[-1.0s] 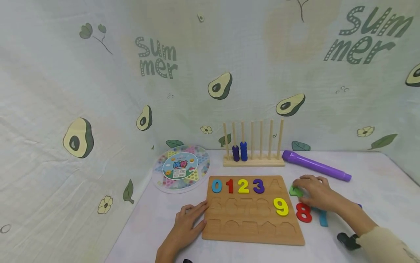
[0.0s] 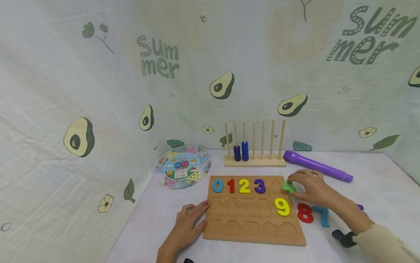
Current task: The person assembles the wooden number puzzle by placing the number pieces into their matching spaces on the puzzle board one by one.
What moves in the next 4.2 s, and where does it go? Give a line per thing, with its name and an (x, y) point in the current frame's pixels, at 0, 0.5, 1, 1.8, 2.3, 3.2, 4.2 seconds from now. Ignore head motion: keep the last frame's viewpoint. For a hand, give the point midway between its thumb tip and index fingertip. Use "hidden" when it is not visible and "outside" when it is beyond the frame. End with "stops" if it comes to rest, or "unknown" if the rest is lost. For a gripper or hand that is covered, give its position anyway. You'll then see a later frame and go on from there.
green number 4 piece: (289, 188) (282, 185) (279, 186) stops
right hand: (292, 193) (285, 191) (282, 191) (279, 191) (279, 191) (296, 195) (317, 213)

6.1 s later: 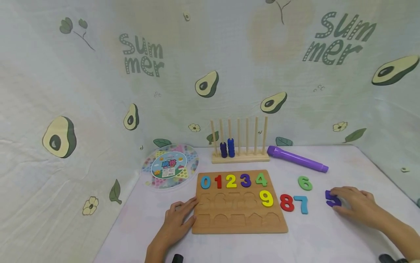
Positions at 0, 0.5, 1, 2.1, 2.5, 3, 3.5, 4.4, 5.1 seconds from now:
purple number 5 piece: (333, 199) (330, 198) (319, 198) (304, 197) (298, 197) (292, 197) (286, 199) (273, 199) (264, 200)
right hand: (338, 204) (334, 205) (322, 204) (306, 204) (301, 204) (295, 204) (289, 203) (276, 206) (266, 206)

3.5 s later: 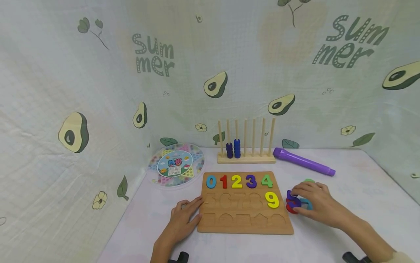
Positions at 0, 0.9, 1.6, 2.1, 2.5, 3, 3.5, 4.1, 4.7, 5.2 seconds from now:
purple number 5 piece: (293, 200) (280, 201) (272, 201) (264, 200) (257, 200) (241, 199) (230, 199) (215, 199) (211, 200) (210, 199)
right hand: (295, 205) (283, 207) (273, 207) (266, 207) (258, 206) (241, 205) (229, 204) (215, 204) (209, 204) (210, 203)

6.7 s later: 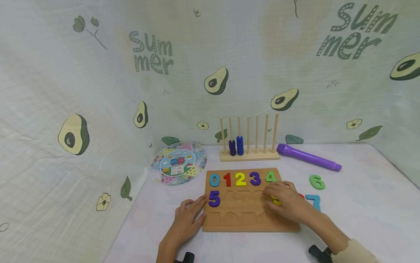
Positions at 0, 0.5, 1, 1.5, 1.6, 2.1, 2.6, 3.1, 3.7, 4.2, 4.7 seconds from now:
green number 6 piece: (317, 182) (317, 182) (317, 182) (317, 182) (317, 182) (317, 182) (317, 182) (316, 181) (316, 183) (311, 183) (301, 185)
right hand: (266, 202) (281, 198) (291, 197) (297, 195) (299, 194) (305, 191) (311, 185) (317, 185) (317, 187) (311, 188) (301, 190)

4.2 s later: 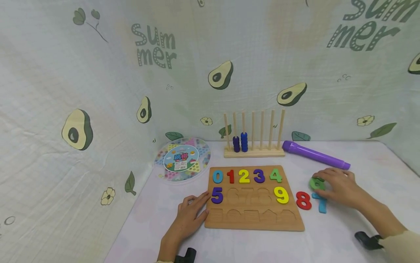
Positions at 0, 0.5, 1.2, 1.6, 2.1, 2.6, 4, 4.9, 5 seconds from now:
green number 6 piece: (318, 183) (307, 185) (293, 188) (286, 191) (277, 194) (269, 193) (241, 197) (234, 196) (233, 195)
right hand: (317, 187) (307, 189) (295, 193) (288, 196) (278, 199) (269, 197) (240, 202) (233, 201) (232, 201)

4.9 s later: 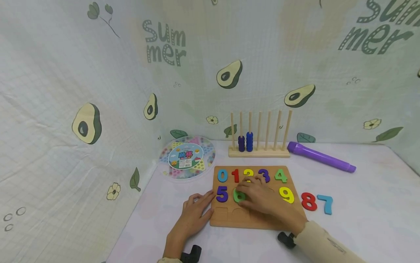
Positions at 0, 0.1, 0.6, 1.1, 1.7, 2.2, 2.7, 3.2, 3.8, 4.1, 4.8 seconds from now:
right hand: (238, 200) (238, 200) (240, 199) (260, 201) (281, 204) (298, 205) (312, 203) (324, 207) (330, 212) (330, 212) (325, 207)

